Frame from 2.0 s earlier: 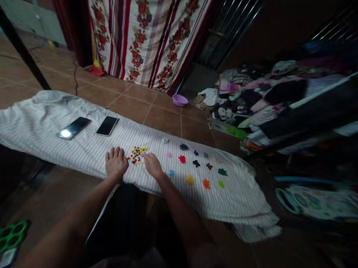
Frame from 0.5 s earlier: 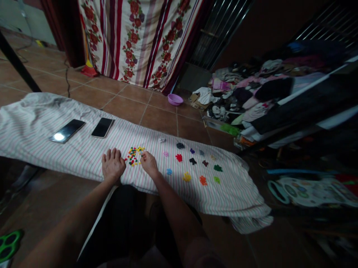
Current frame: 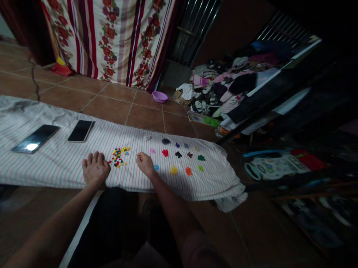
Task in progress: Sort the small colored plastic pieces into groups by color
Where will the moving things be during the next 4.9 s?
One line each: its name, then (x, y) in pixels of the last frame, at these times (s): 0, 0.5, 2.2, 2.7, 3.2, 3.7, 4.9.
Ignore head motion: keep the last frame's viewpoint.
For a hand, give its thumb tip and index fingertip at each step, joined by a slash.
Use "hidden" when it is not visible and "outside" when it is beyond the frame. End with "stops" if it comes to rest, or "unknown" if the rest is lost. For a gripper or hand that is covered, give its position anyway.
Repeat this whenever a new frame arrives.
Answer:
small green plastic piece: (137, 156) (153, 155) (204, 162) (204, 160) (203, 160) hidden hidden
right hand: (139, 158)/(136, 157) (154, 158)/(152, 156) (204, 162)/(207, 163) (204, 161)/(206, 160) (204, 162)/(206, 160) (192, 158)/(192, 157) (132, 164)/(129, 163)

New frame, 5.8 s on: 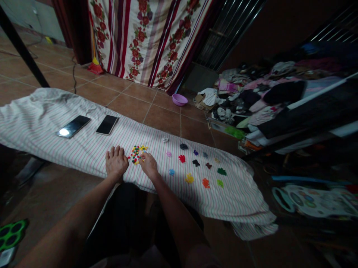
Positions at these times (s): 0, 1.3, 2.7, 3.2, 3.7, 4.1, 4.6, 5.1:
small green plastic piece: (140, 157) (176, 162) hidden (225, 175) hidden hidden hidden hidden
right hand: (141, 160)/(139, 158) (177, 164)/(177, 163) unknown

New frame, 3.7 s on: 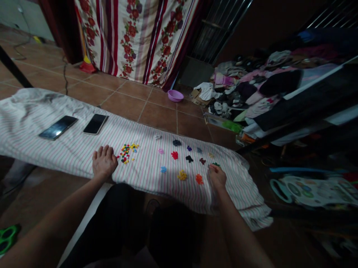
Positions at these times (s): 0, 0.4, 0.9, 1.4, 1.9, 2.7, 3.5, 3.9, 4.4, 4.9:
small yellow plastic piece: hidden hidden hidden hidden (136, 148) (163, 157) (184, 171) (184, 172) hidden hidden

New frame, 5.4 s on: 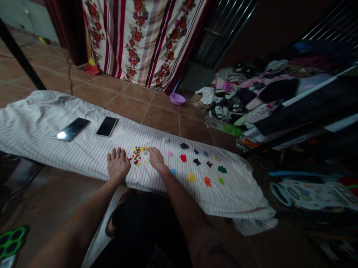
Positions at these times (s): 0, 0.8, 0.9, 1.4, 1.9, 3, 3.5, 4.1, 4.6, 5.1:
small yellow plastic piece: hidden (147, 150) (148, 151) (155, 155) (175, 161) (189, 175) hidden hidden hidden hidden
right hand: (152, 154)/(146, 150) (149, 152)/(147, 152) (150, 153)/(147, 152) (155, 158)/(153, 158) (177, 165)/(173, 163) (189, 179)/(187, 175) (190, 176)/(186, 174) (163, 167)/(160, 164) (144, 163)/(143, 162) (154, 164)/(151, 161)

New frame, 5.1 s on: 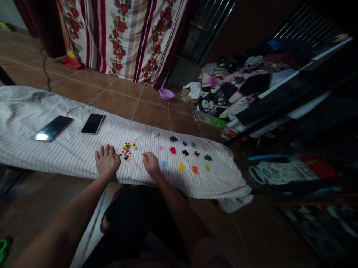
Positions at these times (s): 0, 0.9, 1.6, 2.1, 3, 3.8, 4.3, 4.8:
small yellow plastic piece: (142, 155) (182, 162) (181, 163) hidden hidden hidden hidden hidden
small yellow plastic piece: hidden hidden hidden hidden (129, 158) (135, 157) (154, 159) (180, 168)
right hand: (145, 158)/(141, 156) (184, 164)/(181, 162) (184, 166)/(180, 164) (160, 164)/(155, 162) (128, 160)/(128, 157) (136, 160)/(133, 157) (156, 162)/(153, 159) (182, 169)/(181, 166)

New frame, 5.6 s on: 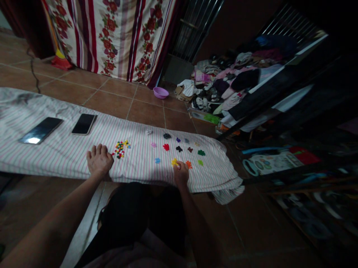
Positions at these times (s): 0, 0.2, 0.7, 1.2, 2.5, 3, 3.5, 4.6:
small yellow plastic piece: hidden hidden hidden hidden (143, 160) (173, 167) (176, 165) hidden
right hand: (176, 166)/(176, 163) (175, 166)/(176, 163) (171, 162)/(170, 159) (130, 162)/(126, 159) (145, 163)/(142, 162) (175, 170)/(173, 166) (178, 169)/(175, 165) (177, 169)/(176, 164)

